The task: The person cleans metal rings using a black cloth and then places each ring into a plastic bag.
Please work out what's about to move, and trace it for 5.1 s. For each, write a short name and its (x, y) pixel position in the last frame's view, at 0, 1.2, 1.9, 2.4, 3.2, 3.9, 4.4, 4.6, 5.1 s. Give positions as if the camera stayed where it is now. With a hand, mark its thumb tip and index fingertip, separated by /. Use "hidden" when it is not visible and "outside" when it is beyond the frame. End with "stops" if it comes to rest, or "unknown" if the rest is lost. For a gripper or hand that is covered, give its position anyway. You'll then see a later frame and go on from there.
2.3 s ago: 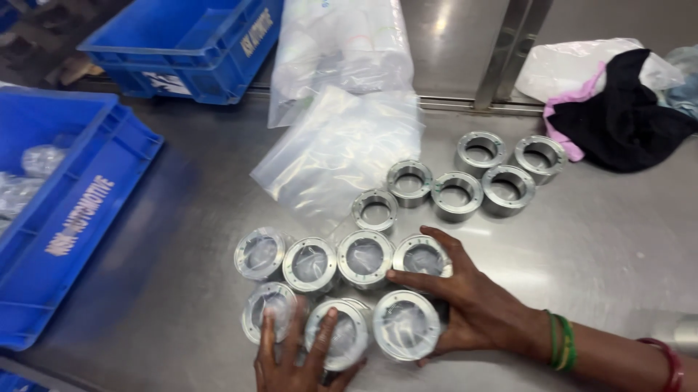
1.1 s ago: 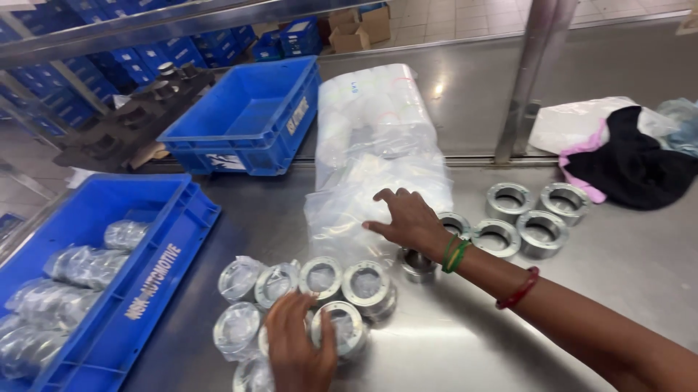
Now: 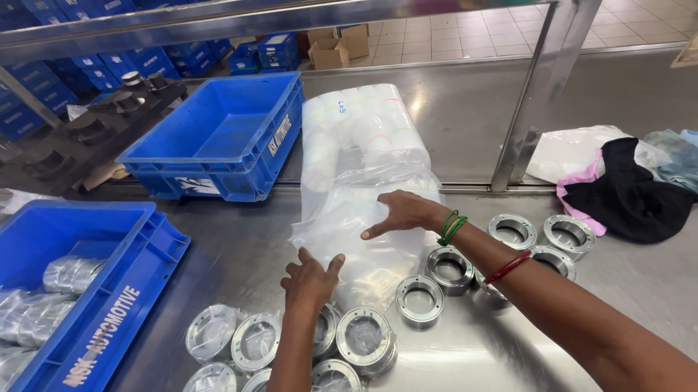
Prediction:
stack of clear plastic bags: (360, 245) outside outside outside stops
left hand: (342, 260)/(298, 251) outside/(510, 382) outside outside outside outside outside outside outside
right hand: (367, 239)/(383, 210) outside outside outside outside outside outside outside outside

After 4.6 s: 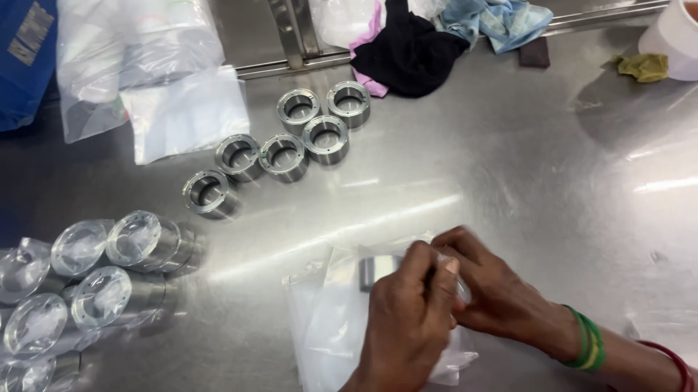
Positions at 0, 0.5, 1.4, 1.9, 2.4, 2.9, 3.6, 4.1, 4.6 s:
metal ring: (380, 272) (425, 265) (395, 307) (336, 317) stops
metal ring: (325, 139) (325, 139) (325, 139) (325, 139) (331, 138) (448, 180) (461, 289) (444, 272) (492, 237)
clear plastic bag: (398, 278) (443, 285) (396, 308) (336, 317) stops
left hand: (452, 268)/(446, 281) (419, 289)/(409, 264) outside/(499, 341) (481, 356)/(479, 347) (453, 350)/(448, 340) (451, 329)/(440, 334) (439, 291)/(434, 300) (434, 303)/(416, 261) (472, 271)/(449, 256)
right hand: (432, 301)/(430, 255) (453, 306)/(446, 302) (366, 309)/(373, 280) (316, 197)/(308, 171) (325, 165)/(319, 125) (419, 217)/(414, 178) (466, 290)/(465, 264) (454, 299)/(444, 282) (458, 278)/(464, 232)

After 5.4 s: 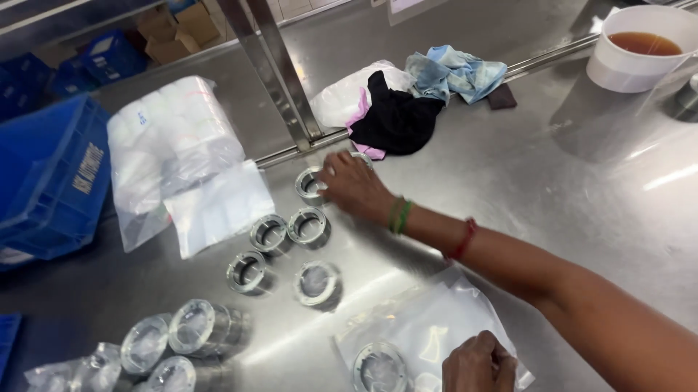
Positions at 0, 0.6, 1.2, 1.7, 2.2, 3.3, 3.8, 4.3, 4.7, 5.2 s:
metal ring: (358, 166) (490, 252) (482, 307) (461, 324) (495, 290) (285, 282) stops
metal ring: hidden (644, 213) (644, 213) (644, 213) (644, 213) (644, 213) (619, 232) (515, 331) (484, 335) (469, 312)
left hand: (501, 357)/(495, 357) (498, 341)/(485, 357) (452, 310)/(461, 328) (476, 350)/(440, 310) (498, 304)/(470, 302) (509, 349)/(489, 354) (487, 325)/(486, 337) (464, 341)/(464, 352) (507, 322)/(511, 333) (473, 334)/(449, 317)
right hand: (323, 205)/(324, 188) (471, 284)/(454, 235) (481, 333)/(456, 291) (493, 329)/(471, 312) (486, 329)/(488, 286) (354, 279)/(341, 266) (587, 276)/(579, 220) (495, 343)/(469, 300) (502, 360)/(477, 312) (506, 331)/(488, 330)

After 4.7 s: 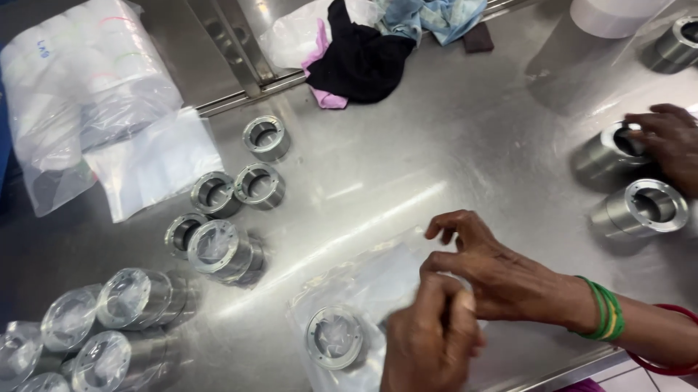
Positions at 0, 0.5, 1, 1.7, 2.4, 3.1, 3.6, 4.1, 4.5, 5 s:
metal ring: (420, 310) (417, 277) (465, 249) (379, 206) stops
metal ring: hidden (549, 177) (549, 177) (524, 177) (514, 242) (542, 212) (533, 204) (500, 258) (445, 292) (470, 309)
left hand: (450, 292)/(453, 301) (421, 297)/(399, 280) (471, 290)/(447, 277) (438, 332)/(426, 337) (434, 304)/(432, 311) (442, 295)/(416, 293) (430, 314)/(420, 310) (431, 307)/(428, 312) (420, 306)/(422, 318) (481, 334)/(476, 332)
right hand: (443, 327)/(423, 278) (454, 293)/(435, 293) (451, 262)/(460, 222) (479, 202)/(486, 167) (517, 254)/(507, 207) (561, 213)/(508, 180) (493, 242)/(527, 184) (526, 258)/(482, 223) (439, 295)/(445, 266) (477, 326)/(464, 302)

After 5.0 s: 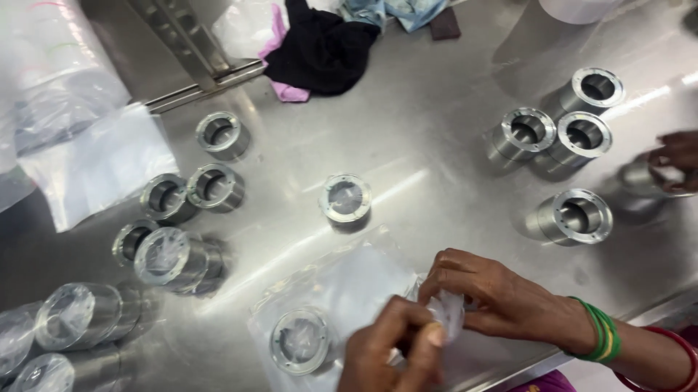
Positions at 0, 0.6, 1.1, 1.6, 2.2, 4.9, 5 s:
metal ring: (346, 200) (346, 200) (346, 200) (324, 220) (249, 241) stops
metal ring: (425, 305) (439, 272) (400, 223) (311, 203) (223, 232) stops
metal ring: (523, 134) (523, 134) (523, 134) (523, 134) (523, 134) (413, 267) (432, 259)
left hand: (437, 330)/(433, 328) (435, 275)/(411, 265) (444, 331)/(405, 281) (412, 314)/(410, 306) (386, 318)/(385, 312) (429, 281)/(395, 261) (439, 281)/(417, 277)
right hand: (437, 319)/(424, 296) (472, 293)/(446, 284) (398, 215)/(405, 207) (330, 251)/(328, 153) (358, 176)/(350, 141) (448, 297)/(423, 267) (436, 302)/(426, 252)

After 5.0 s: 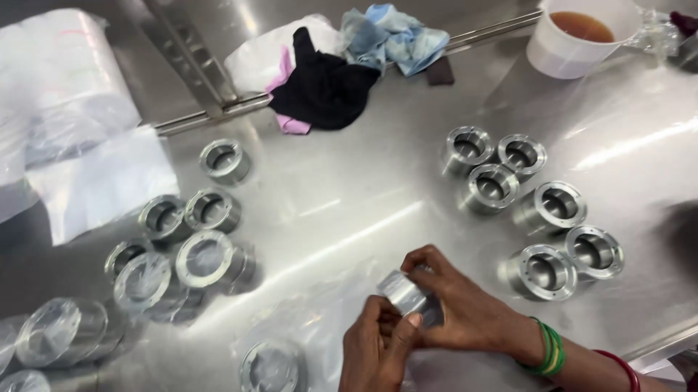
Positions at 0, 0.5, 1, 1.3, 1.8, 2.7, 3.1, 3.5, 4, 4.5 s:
metal ring: (404, 294) (405, 288) (374, 223) stops
metal ring: (491, 188) (491, 188) (489, 183) (445, 249) (391, 320) (402, 294) (429, 278) (366, 244) (361, 228) (361, 228)
metal ring: (467, 149) (467, 149) (467, 149) (467, 149) (467, 149) (467, 149) (467, 149) (467, 149) (441, 206) (391, 361)
left hand: (412, 316)/(393, 312) (427, 376)/(406, 329) (411, 359)/(391, 365) (401, 339)/(379, 327) (376, 335)/(371, 340) (403, 311)/(384, 294) (433, 315)/(417, 305) (412, 370)/(398, 350) (383, 361)/(375, 363) (363, 345)/(362, 354)
right hand: (409, 336)/(400, 287) (383, 273)/(387, 262) (466, 204)/(480, 152) (429, 282)/(427, 223) (396, 320)/(396, 284) (444, 314)/(426, 315) (420, 300)/(428, 249) (351, 233)/(360, 213) (430, 228)/(426, 183) (387, 371)/(370, 304)

